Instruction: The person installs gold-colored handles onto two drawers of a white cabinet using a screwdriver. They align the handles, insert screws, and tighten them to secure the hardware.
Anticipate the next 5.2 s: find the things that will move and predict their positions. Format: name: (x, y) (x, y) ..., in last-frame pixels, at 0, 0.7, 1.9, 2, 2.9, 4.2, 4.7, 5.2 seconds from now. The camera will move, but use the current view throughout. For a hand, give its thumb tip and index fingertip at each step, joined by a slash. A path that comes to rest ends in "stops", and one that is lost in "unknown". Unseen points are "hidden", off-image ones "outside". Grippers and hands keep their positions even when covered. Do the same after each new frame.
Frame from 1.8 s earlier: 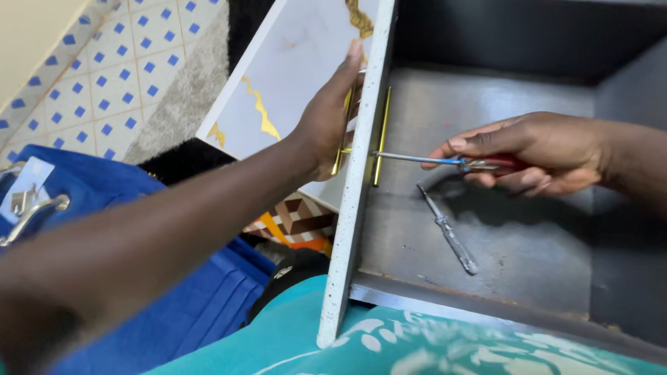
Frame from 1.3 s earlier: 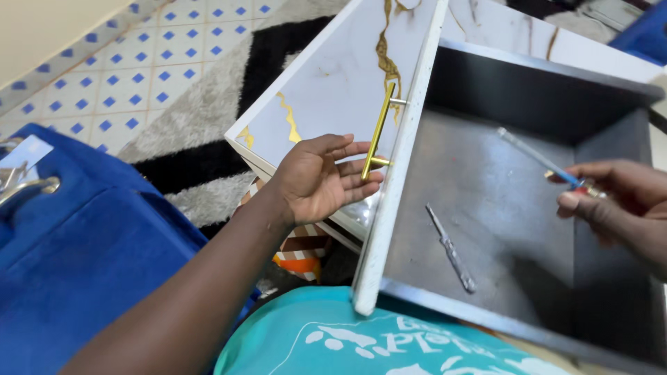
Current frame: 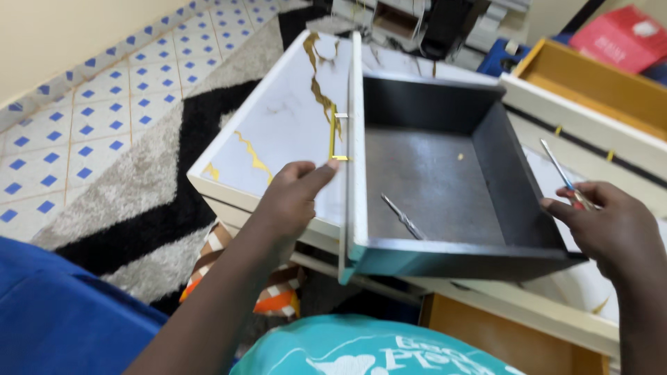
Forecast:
dark gray drawer with white front: (432, 172) (415, 165) (392, 123) (386, 115) (359, 99) (326, 84) (333, 93) (333, 93)
yellow wooden drawer with white front: (594, 104) (594, 104) (594, 104) (594, 104) (564, 113) (513, 191) (491, 207) (478, 212)
red-handled screwdriver: (569, 185) (551, 214) hidden hidden hidden (560, 243) (504, 269) (592, 238)
left hand: (338, 158)/(318, 168) (301, 152)/(279, 132) (385, 205)/(375, 190) (374, 194)/(361, 175) (337, 173)/(333, 150) (323, 122)/(291, 132) (319, 96)/(310, 110) (295, 98)/(303, 119)
right hand: (548, 201)/(563, 200) (536, 228)/(532, 227) (619, 287)/(633, 283) (616, 283)/(629, 279) (566, 145)/(567, 139) (569, 255)/(549, 229) (521, 279)/(495, 247) (545, 225)/(557, 228)

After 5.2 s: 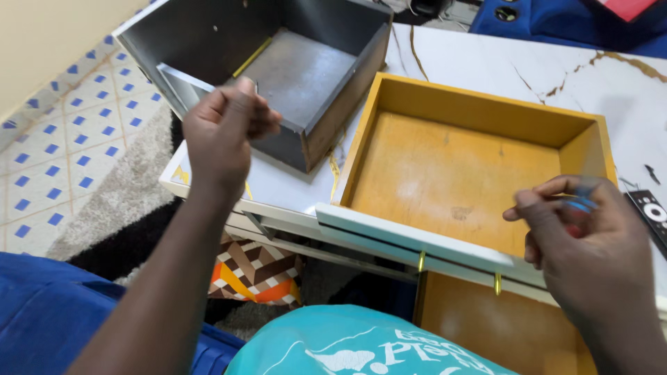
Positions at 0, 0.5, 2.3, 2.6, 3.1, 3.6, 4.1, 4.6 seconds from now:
red-handled screwdriver: (578, 206) (507, 190) (489, 168) (484, 172) (485, 175) (441, 187) (434, 186) (444, 189)
clear tester screwdriver: (259, 96) (259, 96) (259, 96) (259, 96) (259, 96) (259, 96) (259, 96) (305, 81)
gold handle bar: (252, 57) (252, 57) (252, 57) (286, 35) (300, 35) (283, 121) (251, 285) (284, 295)
left hand: (244, 85)/(261, 107) (354, 163)/(345, 163) (251, 69)/(242, 62) (252, 75)/(241, 64) (263, 41)/(259, 49) unknown
right hand: (527, 196)/(542, 198) (492, 211)/(499, 208) (474, 191)/(474, 182) (464, 184)/(469, 187) (462, 192)/(472, 198) (450, 198)/(448, 186) (436, 188)/(441, 168) (274, 89)/(270, 83)

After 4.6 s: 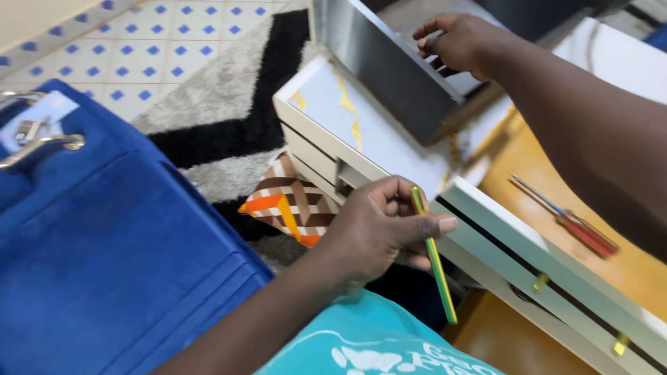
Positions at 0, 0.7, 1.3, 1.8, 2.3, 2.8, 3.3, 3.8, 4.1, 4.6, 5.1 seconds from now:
clear tester screwdriver: (457, 49) outside outside outside outside outside outside outside outside outside outside
gold handle bar: (434, 255) (470, 271) (541, 346) (545, 338) (554, 339) (556, 335) (556, 330) (556, 331) (558, 331) stops
left hand: (448, 221)/(427, 217) (474, 222)/(456, 224) (533, 314)/(516, 311) (505, 304)/(509, 299) (520, 305)/(516, 292) (514, 296)/(509, 286) (512, 290)/(506, 285) (514, 290)/(504, 285) (514, 291)/(505, 284) stops
right hand: (421, 48)/(415, 41) outside outside outside outside/(587, 372) outside/(591, 367) (593, 372)/(599, 363) (593, 371)/(601, 363) (594, 371)/(602, 363) (591, 370)/(604, 362) (600, 369)/(608, 361)

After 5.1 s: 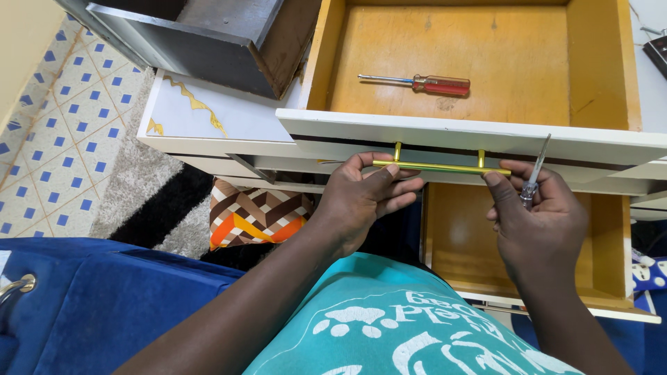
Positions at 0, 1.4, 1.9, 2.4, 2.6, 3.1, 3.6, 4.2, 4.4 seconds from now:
left hand: (391, 163)/(389, 160) (405, 174)/(401, 109) (412, 175)/(404, 114) (415, 176)/(405, 113) (407, 169)/(398, 120) (388, 173)/(383, 160) (388, 168)/(382, 156) stops
right hand: (491, 180)/(502, 169) (491, 170)/(497, 167) (493, 170)/(501, 161) (495, 164)/(499, 159) (495, 169)/(499, 163) stops

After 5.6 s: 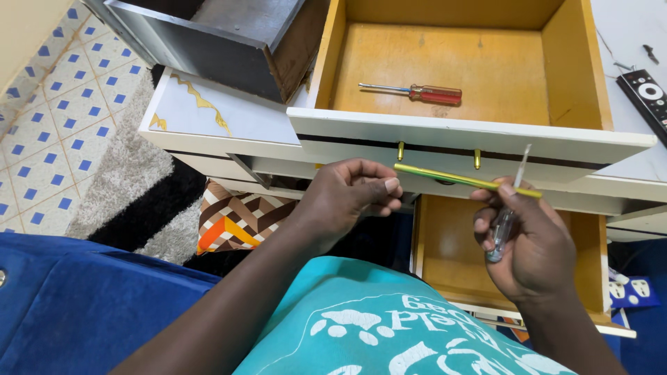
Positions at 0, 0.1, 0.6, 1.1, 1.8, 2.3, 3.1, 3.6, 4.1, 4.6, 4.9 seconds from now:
clear tester screwdriver: (507, 214) (502, 214) (498, 215) (502, 209) (510, 198) (517, 187) stops
gold handle bar: (467, 180) (460, 186) (438, 181) (438, 175) (439, 171) stops
left hand: (392, 183)/(391, 181) (392, 179)/(389, 180) (385, 164)/(389, 171) (381, 159)/(389, 165) (379, 154)/(384, 161) (379, 155)/(383, 160) (415, 173)/(412, 101) (413, 162)/(398, 133) (390, 161)/(389, 163) (387, 157)/(388, 159) (390, 158)/(387, 157)
right hand: (513, 190)/(499, 185) (504, 194)/(491, 189) (503, 189)/(491, 186) (491, 189)/(486, 184) (491, 183)/(485, 174) (490, 178)/(485, 170) stops

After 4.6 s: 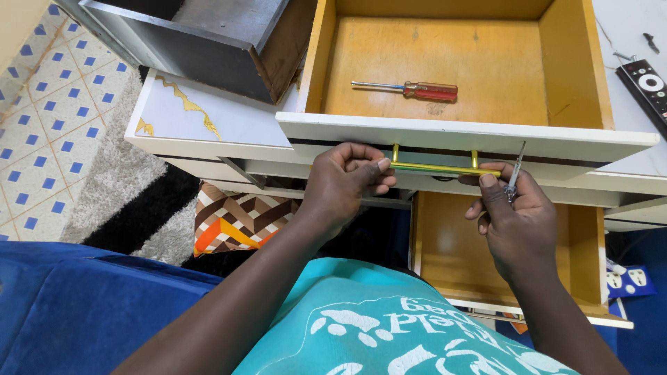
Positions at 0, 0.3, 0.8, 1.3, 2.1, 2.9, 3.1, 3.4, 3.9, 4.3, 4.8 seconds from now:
left hand: (382, 159)/(383, 160) (385, 159)/(382, 158) (390, 166)/(382, 148) (403, 175)/(397, 112) (433, 176)/(435, 116) (435, 185)/(422, 111) (448, 176)/(440, 119) (447, 175)/(439, 120) (447, 176)/(439, 121) (428, 164)/(420, 89) (447, 178)/(440, 114)
right hand: (487, 177)/(479, 169) (487, 175)/(478, 170) (480, 176)/(479, 166) (476, 176)/(478, 168) (476, 173)/(477, 167) (476, 170)/(477, 164) (476, 172)/(475, 166) (476, 168)/(476, 164) (477, 171)/(482, 162) (480, 169)/(485, 162) (470, 169)/(476, 160)

